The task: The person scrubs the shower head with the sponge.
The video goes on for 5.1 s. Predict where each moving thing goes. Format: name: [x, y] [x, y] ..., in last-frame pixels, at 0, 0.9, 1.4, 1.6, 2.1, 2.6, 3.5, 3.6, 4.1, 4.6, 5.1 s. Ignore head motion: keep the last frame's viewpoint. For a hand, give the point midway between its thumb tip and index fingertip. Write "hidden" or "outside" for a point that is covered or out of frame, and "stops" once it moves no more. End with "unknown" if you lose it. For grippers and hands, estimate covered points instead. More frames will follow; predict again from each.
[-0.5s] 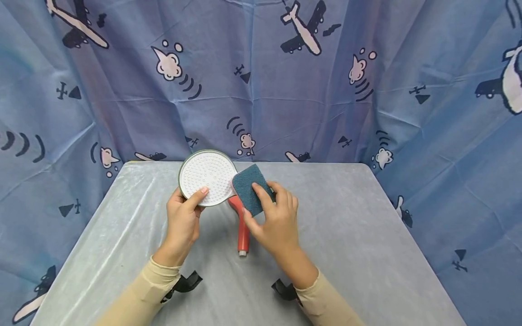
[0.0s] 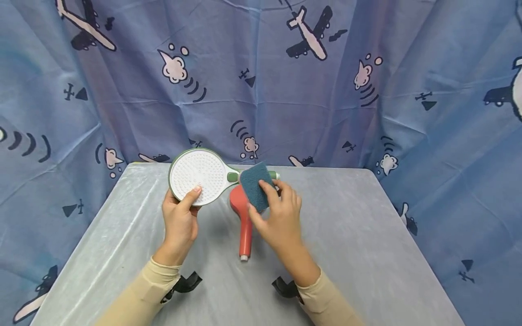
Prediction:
green shower head: [210, 177] [214, 177] [216, 176] [212, 174] [205, 171] [218, 174] [225, 185] [225, 185] [225, 184] [224, 184] [220, 179]
pink and teal sponge: [259, 187] [268, 183] [267, 186] [275, 185] [281, 177] [296, 169] [268, 180] [261, 184] [285, 174] [298, 171] [304, 167]
left hand: [204, 181] [206, 184] [204, 186] [200, 183] [191, 175] [209, 181] [214, 187] [216, 188] [215, 188] [215, 189] [210, 187]
right hand: [263, 194] [274, 187] [275, 188] [282, 185] [293, 177] [308, 172] [278, 185] [270, 190] [290, 179] [303, 174] [319, 169]

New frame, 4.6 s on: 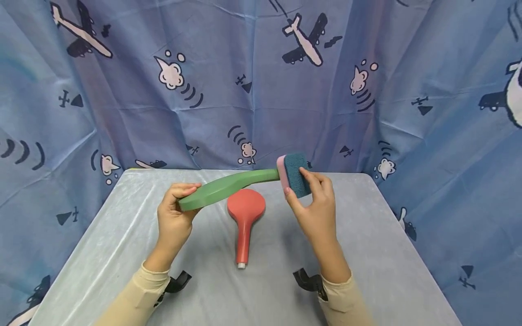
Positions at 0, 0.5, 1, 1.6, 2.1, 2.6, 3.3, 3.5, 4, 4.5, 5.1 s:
green shower head: [220, 189] [216, 184] [212, 179] [214, 177] [221, 180] [222, 186] [220, 189] [220, 190] [223, 188] [226, 190] [228, 193]
pink and teal sponge: [294, 176] [301, 171] [294, 175] [295, 174] [298, 172] [302, 171] [290, 173] [272, 179] [288, 174] [286, 173] [287, 179]
left hand: [210, 195] [206, 193] [197, 184] [195, 180] [193, 179] [209, 189] [204, 189] [205, 191] [210, 188] [214, 191] [219, 195]
right hand: [300, 179] [316, 174] [308, 177] [308, 178] [310, 177] [314, 176] [297, 179] [277, 187] [291, 181] stops

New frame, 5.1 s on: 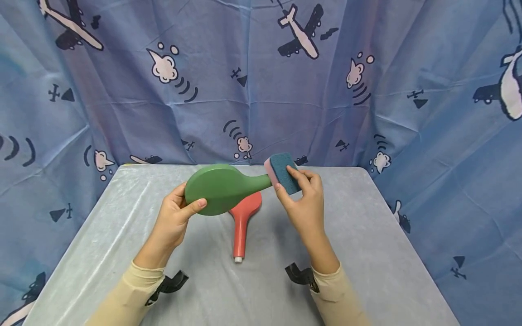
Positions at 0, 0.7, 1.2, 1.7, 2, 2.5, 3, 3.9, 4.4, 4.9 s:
green shower head: [223, 188] [228, 198] [230, 200] [230, 204] [229, 205] [228, 208] [212, 190] [191, 177] [193, 175] [182, 168]
pink and teal sponge: [283, 174] [281, 175] [286, 178] [285, 179] [268, 185] [267, 187] [263, 181] [271, 178] [271, 179] [260, 185]
left hand: [215, 191] [222, 207] [220, 211] [218, 215] [216, 216] [215, 218] [195, 194] [172, 169] [179, 171] [168, 166]
right hand: [289, 178] [287, 178] [290, 180] [290, 182] [279, 188] [276, 189] [274, 185] [285, 179] [286, 181] [275, 187]

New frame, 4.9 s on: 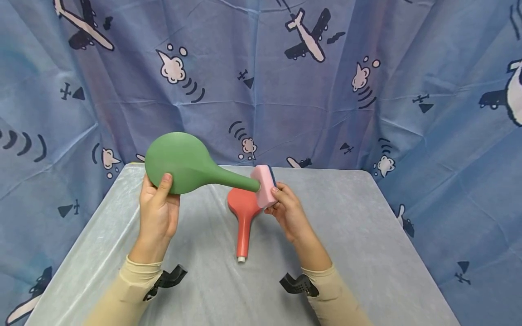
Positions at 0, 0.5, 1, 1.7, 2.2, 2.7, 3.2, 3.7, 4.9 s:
green shower head: [189, 167] [182, 164] [181, 163] [176, 163] [199, 175] [199, 196] [198, 203] stops
pink and teal sponge: [265, 186] [259, 190] [249, 197] [238, 203] [267, 185] [289, 182] [298, 182] stops
left hand: [176, 164] [186, 170] [194, 177] [192, 176] [199, 185] [197, 199] [199, 205] [201, 209] [219, 204]
right hand: [280, 188] [272, 191] [262, 198] [254, 202] [282, 186] [303, 184] [312, 184] stops

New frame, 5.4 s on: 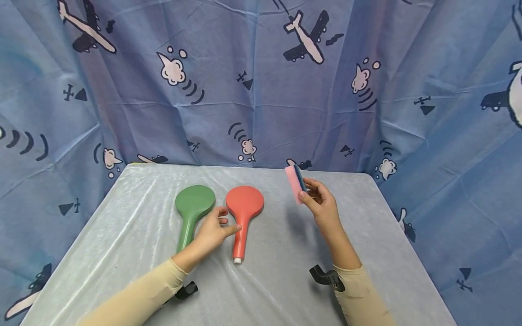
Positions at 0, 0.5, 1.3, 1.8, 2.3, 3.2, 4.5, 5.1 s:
red shower head: [245, 210] [244, 209] [246, 206] [246, 198] [249, 197] [247, 195] [243, 190] [243, 191]
pink and teal sponge: [295, 183] [293, 184] [292, 185] [292, 186] [286, 187] [272, 193] [266, 171] [260, 161]
left hand: [243, 216] [251, 225] [243, 221] [239, 215] [239, 217] [241, 217] [233, 211] [232, 211]
right hand: [310, 186] [307, 187] [306, 188] [304, 188] [295, 193] [280, 201] [274, 181] [266, 172]

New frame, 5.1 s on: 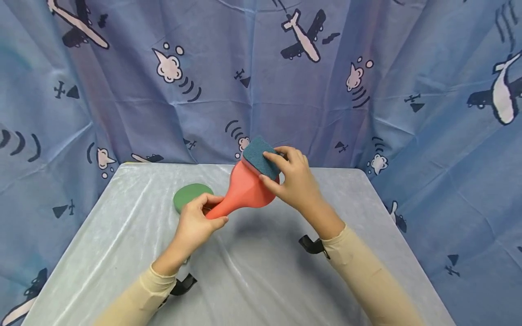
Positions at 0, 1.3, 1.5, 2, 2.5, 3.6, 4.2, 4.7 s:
red shower head: [245, 188] [229, 173] [230, 171] [224, 182] [248, 163] [241, 182] stops
pink and teal sponge: [262, 158] [256, 174] [260, 168] [244, 184] [241, 186] [281, 158] [278, 168] [283, 156]
left hand: [234, 208] [226, 199] [224, 197] [228, 199] [229, 201] [235, 204] stops
right hand: [268, 169] [269, 181] [270, 177] [258, 192] [254, 195] [294, 162] [294, 169] [299, 163]

